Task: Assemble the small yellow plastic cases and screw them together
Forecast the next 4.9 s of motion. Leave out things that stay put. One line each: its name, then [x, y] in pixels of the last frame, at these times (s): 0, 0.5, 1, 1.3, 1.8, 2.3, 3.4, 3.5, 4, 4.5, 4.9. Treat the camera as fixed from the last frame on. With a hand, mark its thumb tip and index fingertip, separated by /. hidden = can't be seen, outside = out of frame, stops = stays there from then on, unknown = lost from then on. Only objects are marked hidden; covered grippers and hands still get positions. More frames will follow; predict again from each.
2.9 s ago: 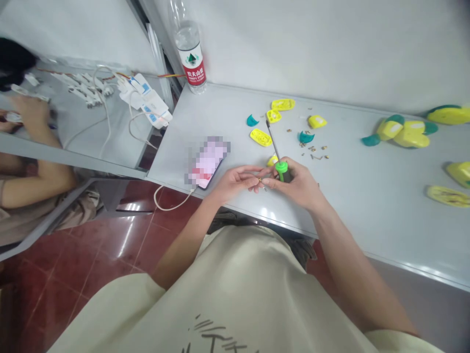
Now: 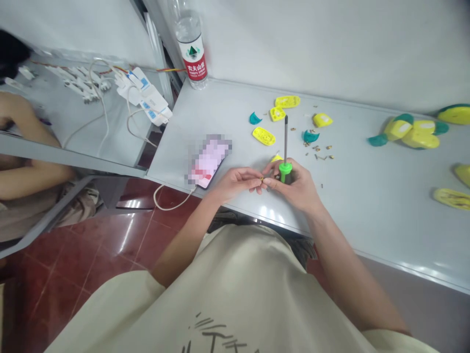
green-handled screwdriver: [286, 168] [287, 168] [284, 169] [282, 171] [283, 171] [283, 171] [320, 202] [322, 202] [322, 203] [326, 209] [325, 207]
right hand: [265, 181]/[274, 176] [266, 183]/[277, 177] [265, 185]/[275, 177] [265, 189]/[275, 180] [266, 188]/[274, 179] [266, 189]/[274, 180] [323, 211]/[316, 201] [324, 211]/[317, 201] [323, 212]/[317, 203] [331, 220]/[331, 207] [334, 221]/[335, 207]

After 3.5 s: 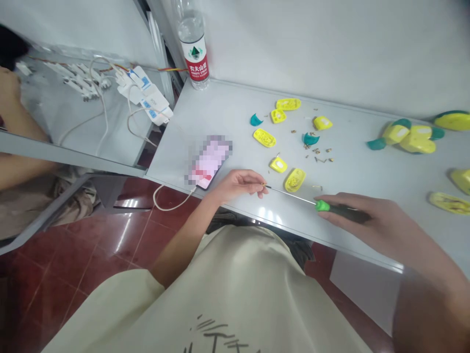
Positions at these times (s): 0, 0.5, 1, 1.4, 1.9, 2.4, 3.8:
green-handled screwdriver: [322, 205] [322, 206] [326, 211] stops
right hand: [324, 214]/[317, 204] [323, 214]/[317, 205] [330, 223]/[331, 209] [334, 224]/[335, 210] [342, 224]/[339, 211] [337, 225]/[337, 208] [338, 230]/[336, 212]

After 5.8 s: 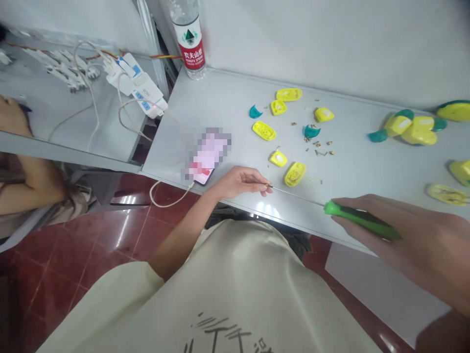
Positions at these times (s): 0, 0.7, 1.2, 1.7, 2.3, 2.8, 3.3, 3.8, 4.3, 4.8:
small brass terminal with screw: [268, 185] [265, 190] [268, 179] [267, 176] [277, 181] hidden hidden hidden hidden hidden
yellow plastic case half: [295, 174] [295, 174] [295, 174] [294, 175] [286, 188] [286, 185] [282, 183] [281, 179] [278, 181] [277, 181]
left hand: [268, 190]/[268, 186] [267, 191]/[264, 188] [269, 182]/[269, 176] [269, 181]/[267, 176] [279, 185]/[275, 180] [283, 190]/[288, 168] [280, 196]/[290, 172] [284, 194]/[289, 163] [282, 184]/[284, 166] [279, 183]/[282, 165]

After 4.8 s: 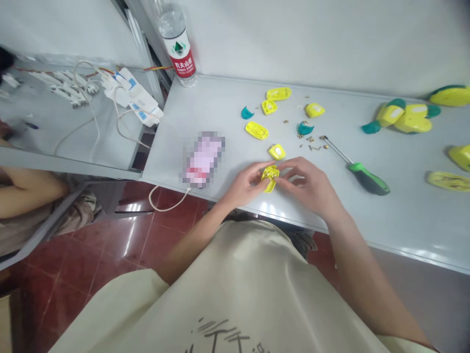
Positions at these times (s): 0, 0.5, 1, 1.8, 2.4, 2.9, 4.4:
right hand: [276, 179]/[275, 171] [279, 179]/[276, 178] [284, 177]/[278, 174] [282, 178]/[277, 174] [281, 177]/[273, 175] [282, 179]/[274, 173] [277, 180]/[276, 181]

